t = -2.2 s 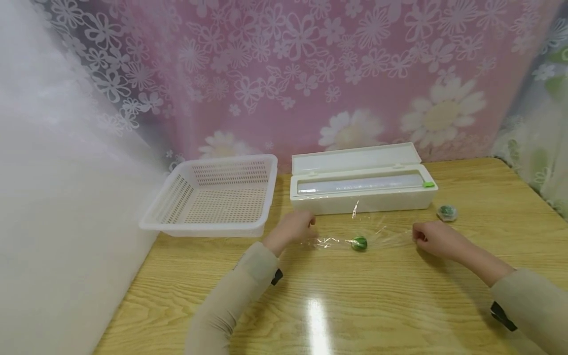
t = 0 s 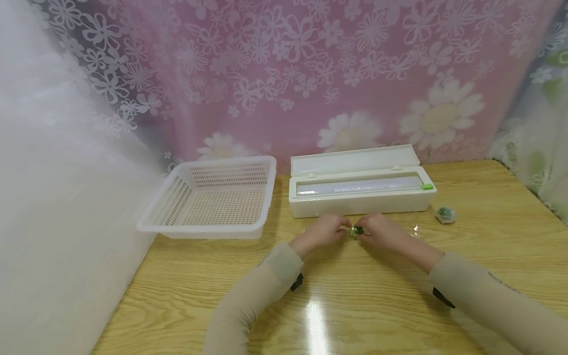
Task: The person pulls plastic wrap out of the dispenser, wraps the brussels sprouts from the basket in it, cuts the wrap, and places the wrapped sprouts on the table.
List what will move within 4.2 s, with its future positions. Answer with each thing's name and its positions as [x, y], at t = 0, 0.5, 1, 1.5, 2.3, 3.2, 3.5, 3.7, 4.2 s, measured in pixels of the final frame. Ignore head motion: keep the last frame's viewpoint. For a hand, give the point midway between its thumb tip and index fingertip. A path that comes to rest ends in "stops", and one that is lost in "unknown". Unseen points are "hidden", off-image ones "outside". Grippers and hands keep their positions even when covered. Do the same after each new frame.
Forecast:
left hand: [354, 230] [357, 230] [355, 226] [355, 226] [354, 226] [354, 226] [355, 226] [357, 224] [382, 202]
right hand: [362, 234] [363, 231] [363, 228] [364, 226] [409, 228] [416, 218] [427, 198] [428, 184] [425, 186]

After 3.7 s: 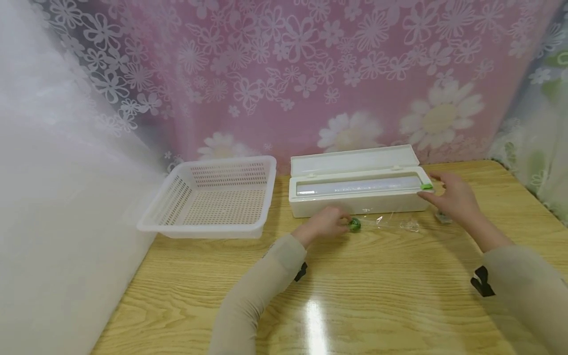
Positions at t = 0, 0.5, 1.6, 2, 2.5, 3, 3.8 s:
green slide cutter: [427, 186] [427, 186] [429, 189] [428, 189] [427, 189] [424, 190] [401, 189]
left hand: [356, 224] [382, 202] [431, 186] [429, 188] [426, 189] [424, 190] [404, 191]

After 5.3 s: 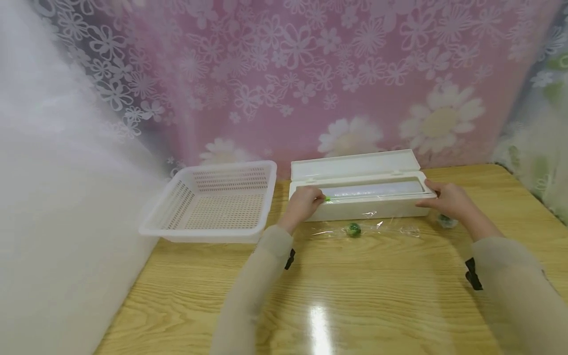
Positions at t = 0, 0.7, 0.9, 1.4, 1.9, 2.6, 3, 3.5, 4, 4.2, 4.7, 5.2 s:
green brussels sprout: [353, 230] [353, 230] [353, 230] [353, 230] [353, 230] [353, 230] [353, 230] [353, 230] [354, 228] [358, 229] [361, 233] [365, 241]
green slide cutter: [328, 199] hidden hidden hidden [303, 200] [298, 201] stops
left hand: [331, 199] [331, 198] [325, 187] [314, 188] [304, 191] [301, 190] [330, 201] [351, 230] [357, 229] [360, 230] [365, 236] [365, 244]

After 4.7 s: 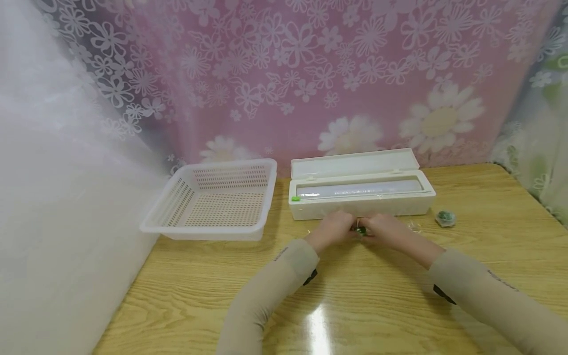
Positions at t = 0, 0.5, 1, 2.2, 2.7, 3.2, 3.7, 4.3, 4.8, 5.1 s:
green brussels sprout: [360, 231] [364, 238] [356, 259] [354, 258] [353, 253] [353, 249] [353, 243] [352, 236] [351, 232] [351, 230]
sheet of clear plastic wrap: [360, 227] [361, 227] [359, 241] [356, 242] [355, 242] [353, 245] [353, 241] [352, 235] [351, 231] [351, 229]
left hand: [364, 234] [365, 241] [356, 259] [356, 257] [357, 251] [355, 250] [356, 243] [355, 241] [353, 232] [351, 230]
right hand: [365, 233] [370, 242] [365, 262] [361, 254] [362, 253] [361, 246] [362, 246] [358, 237] [360, 236] [359, 233]

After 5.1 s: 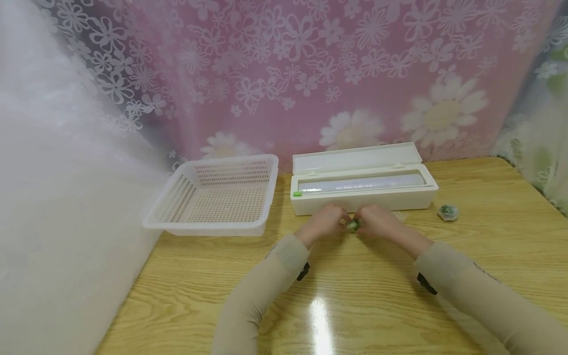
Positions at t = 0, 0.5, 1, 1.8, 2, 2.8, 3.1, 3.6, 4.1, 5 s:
green brussels sprout: [353, 225] [352, 222] [356, 221] [352, 244] [353, 250] [355, 250] [355, 249] [358, 246] [362, 245] [361, 250]
sheet of clear plastic wrap: [353, 224] [352, 220] [346, 220] [357, 259] [357, 260] [358, 269] [359, 254] [362, 240] [367, 239] [359, 238]
left hand: [353, 225] [351, 221] [337, 225] [354, 242] [354, 245] [358, 245] [358, 245] [365, 251] [368, 247] [362, 243]
right hand: [361, 228] [360, 225] [361, 226] [359, 249] [362, 248] [360, 259] [362, 253] [368, 246] stops

